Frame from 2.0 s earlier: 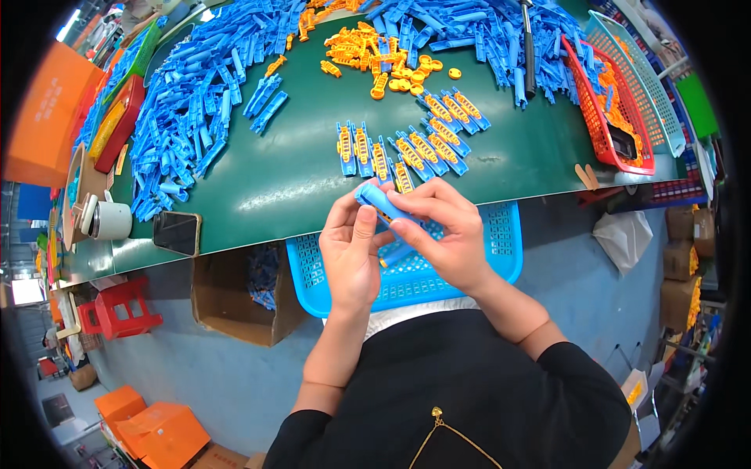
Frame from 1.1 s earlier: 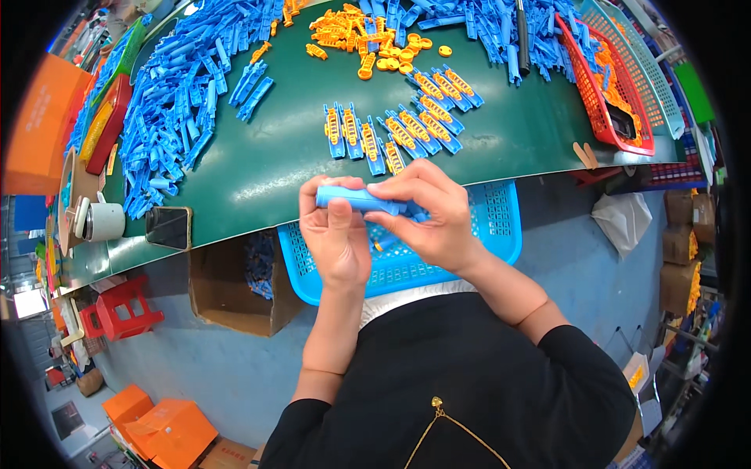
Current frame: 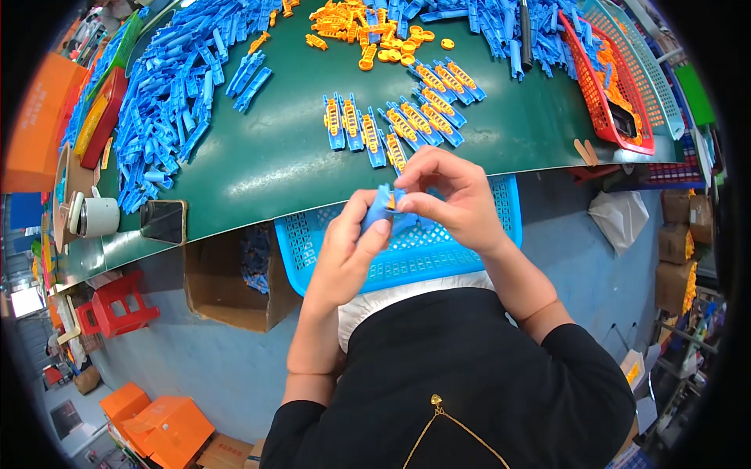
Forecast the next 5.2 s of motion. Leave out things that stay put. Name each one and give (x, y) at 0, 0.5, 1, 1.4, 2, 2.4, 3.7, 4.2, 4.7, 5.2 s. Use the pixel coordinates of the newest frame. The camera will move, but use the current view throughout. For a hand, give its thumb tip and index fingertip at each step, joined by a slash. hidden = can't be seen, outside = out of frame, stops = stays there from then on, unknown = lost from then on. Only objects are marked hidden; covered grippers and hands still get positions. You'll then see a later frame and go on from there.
blue plastic toy handle: (379, 209) (377, 192) (406, 194) (422, 117) (355, 182) (353, 179) (350, 191) (342, 189) (335, 186) (374, 231)
round yellow end cap: hidden hidden hidden hidden (384, 65) (343, 170) (348, 183) (351, 183) (354, 183) (378, 209)
blue half-shell with orange insert: (333, 121) (333, 121) (333, 121) (333, 121) (333, 121) (333, 121) (333, 121) (333, 121) (333, 121) (311, 118)
left hand: (391, 221)/(393, 205) (366, 192)/(395, 204) (381, 195)/(388, 182) (401, 108)/(414, 108) (362, 181)/(357, 169) (365, 181)/(360, 159) (337, 175)/(371, 178) (346, 175)/(358, 195) (335, 159)/(336, 166) (311, 140)/(300, 135)
right hand: (403, 203)/(404, 187) (389, 191)/(389, 185) (405, 213)/(405, 180) (419, 133)/(420, 111) (394, 77)/(397, 60) (366, 181)/(355, 158) (360, 196)/(355, 173) (412, 150)/(405, 127) (490, 30)/(502, 30) (536, 106)/(534, 88)

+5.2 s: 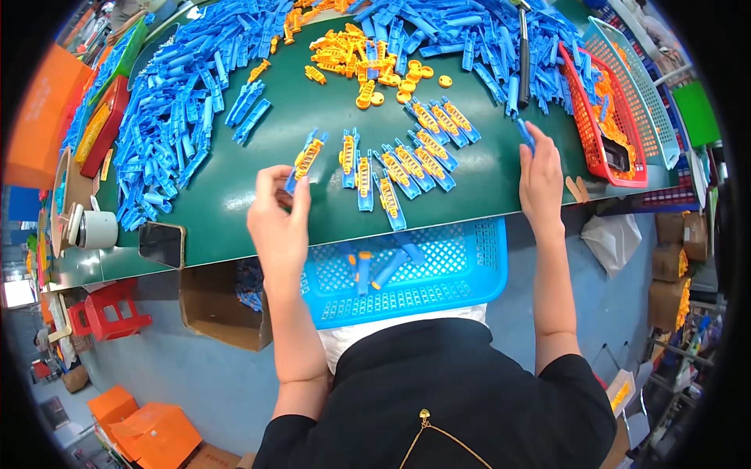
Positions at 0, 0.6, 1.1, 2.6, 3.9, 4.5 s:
blue half-shell with orange insert: (305, 161) (290, 223) (335, 218) (334, 235) (353, 251) (302, 225)
plain blue half-shell: (524, 132) (466, 163) (339, 208) (335, 232) (352, 249) (304, 227)
left hand: (305, 181)/(294, 175) (270, 205)/(283, 197) (311, 215)/(315, 199) (344, 248)/(309, 230) (373, 256)/(349, 250) (301, 235)/(288, 216)
right hand: (528, 145)/(527, 126) (473, 189)/(474, 154) (355, 229)/(344, 196) (372, 228)/(370, 214) (386, 214)/(374, 205) (377, 119)/(381, 98)

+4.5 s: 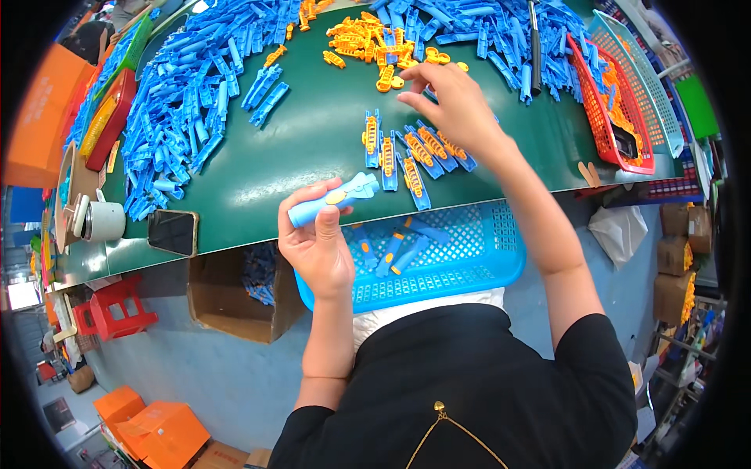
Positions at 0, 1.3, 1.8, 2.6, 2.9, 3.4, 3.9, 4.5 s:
blue half-shell with orange insert: (333, 199) (338, 217) (374, 210) (379, 211) (383, 217) hidden hidden hidden
plain blue half-shell: (333, 203) (338, 220) (373, 210) (379, 210) hidden hidden hidden hidden
round yellow end cap: hidden hidden (488, 188) (460, 208) (386, 211) (392, 209) (391, 211) hidden
left hand: (331, 210)/(316, 192) (360, 220)/(325, 200) (388, 206)/(378, 195) (400, 212)/(387, 201) (396, 219)/(389, 197) (396, 218)/(389, 194) (388, 208)/(405, 203) (390, 206)/(401, 207)
right hand: (402, 101)/(405, 81) (382, 226)/(383, 205) (480, 200)/(478, 179) (460, 224)/(461, 195) (398, 225)/(391, 202) (396, 221)/(394, 200) (395, 225)/(392, 203) (418, 213)/(396, 191)

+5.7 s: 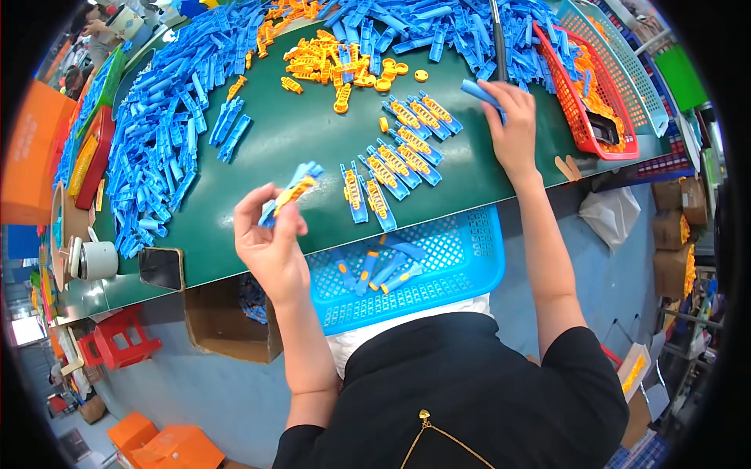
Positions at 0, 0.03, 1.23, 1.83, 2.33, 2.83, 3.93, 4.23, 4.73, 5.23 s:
blue half-shell with orange insert: (291, 193) (282, 197) (306, 237) (316, 242) (329, 243) (336, 244) (409, 230) (423, 225) (413, 234) (419, 251)
plain blue half-shell: (483, 96) (484, 97) (333, 262) (355, 247) (337, 235) (342, 235) (381, 223) (397, 218) (389, 225) (397, 247)
left hand: (289, 204)/(277, 188) (276, 211)/(265, 196) (292, 231)/(298, 206) (305, 246)/(313, 210) (328, 250)/(309, 212) (337, 247)/(318, 207) (368, 230)/(360, 209) (393, 218)/(396, 188) (387, 224)/(380, 197) (374, 222)/(398, 233)
right hand: (482, 108)/(480, 86) (485, 105)/(484, 83) (338, 273)/(325, 248) (358, 260)/(352, 240) (349, 261)/(333, 222) (358, 254)/(341, 221) (403, 230)/(399, 202) (403, 230)/(403, 204) (407, 231)/(404, 213) (410, 239)/(404, 227)

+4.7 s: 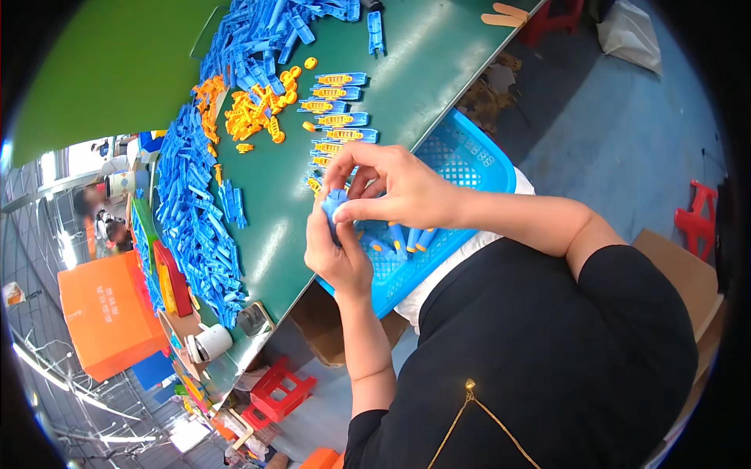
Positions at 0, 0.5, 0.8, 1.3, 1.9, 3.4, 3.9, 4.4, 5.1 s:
blue half-shell with orange insert: (336, 213) (360, 221) (360, 233) (359, 238) (353, 237) (311, 235) (318, 226) (320, 224) hidden
plain blue half-shell: (336, 211) (358, 221) (359, 234) (359, 239) (352, 237) (311, 238) (318, 227) (320, 224) hidden
round yellow end cap: (310, 63) (310, 63) (310, 63) (310, 63) (310, 63) (314, 63) (321, 63) (293, 190) (310, 226)
left hand: (342, 208)/(324, 191) (327, 214)/(364, 205) (331, 224)/(369, 202) (352, 247)/(337, 241) (337, 246)/(364, 213) (324, 227)/(309, 233) (330, 215)/(316, 223) (330, 215)/(312, 218) (297, 233)/(316, 199)
right hand: (340, 210)/(335, 196) (354, 212)/(350, 204) (376, 233)/(352, 212) (363, 252)/(353, 231) (363, 235)/(356, 229) (319, 64)/(319, 53) (328, 45)/(325, 40) (300, 185)/(276, 182) (312, 224)/(294, 229)

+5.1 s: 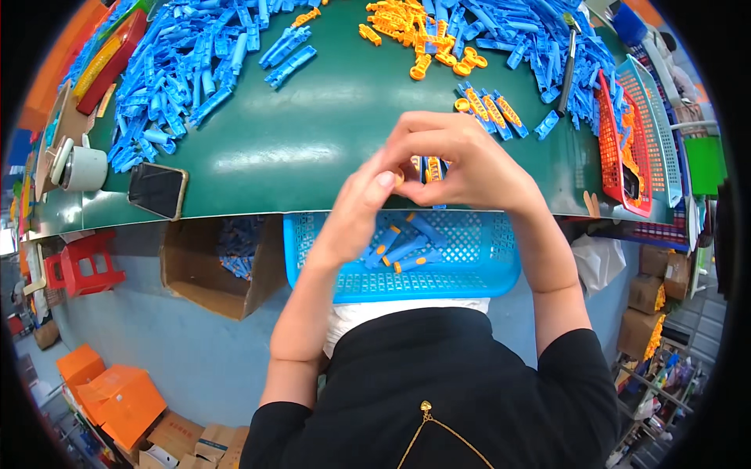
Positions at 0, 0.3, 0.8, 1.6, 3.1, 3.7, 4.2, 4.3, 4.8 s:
round yellow end cap: (397, 179) (413, 198) (437, 227) hidden hidden hidden hidden hidden hidden
blue half-shell with orange insert: (509, 113) (509, 113) hidden hidden (527, 120) (485, 193) (453, 155) (455, 159) (466, 184)
plain blue half-shell: (547, 124) (547, 124) (547, 124) (547, 124) (547, 124) (549, 129) (551, 152) (557, 150) (476, 161)
left hand: (390, 174)/(415, 163) (394, 180)/(413, 162) (453, 223)/(436, 236) (498, 268)/(500, 272) (496, 159)/(505, 132) (491, 184)/(491, 198) (448, 122)/(474, 123) (444, 125)/(468, 123) (458, 162)/(458, 140)
right hand: (408, 183)/(395, 168) (409, 205)/(398, 175) (504, 181)/(518, 152) outside (532, 147)/(539, 128) (541, 126)/(554, 126) (557, 172)/(558, 149) (560, 171)/(563, 149) (483, 193)/(486, 161)

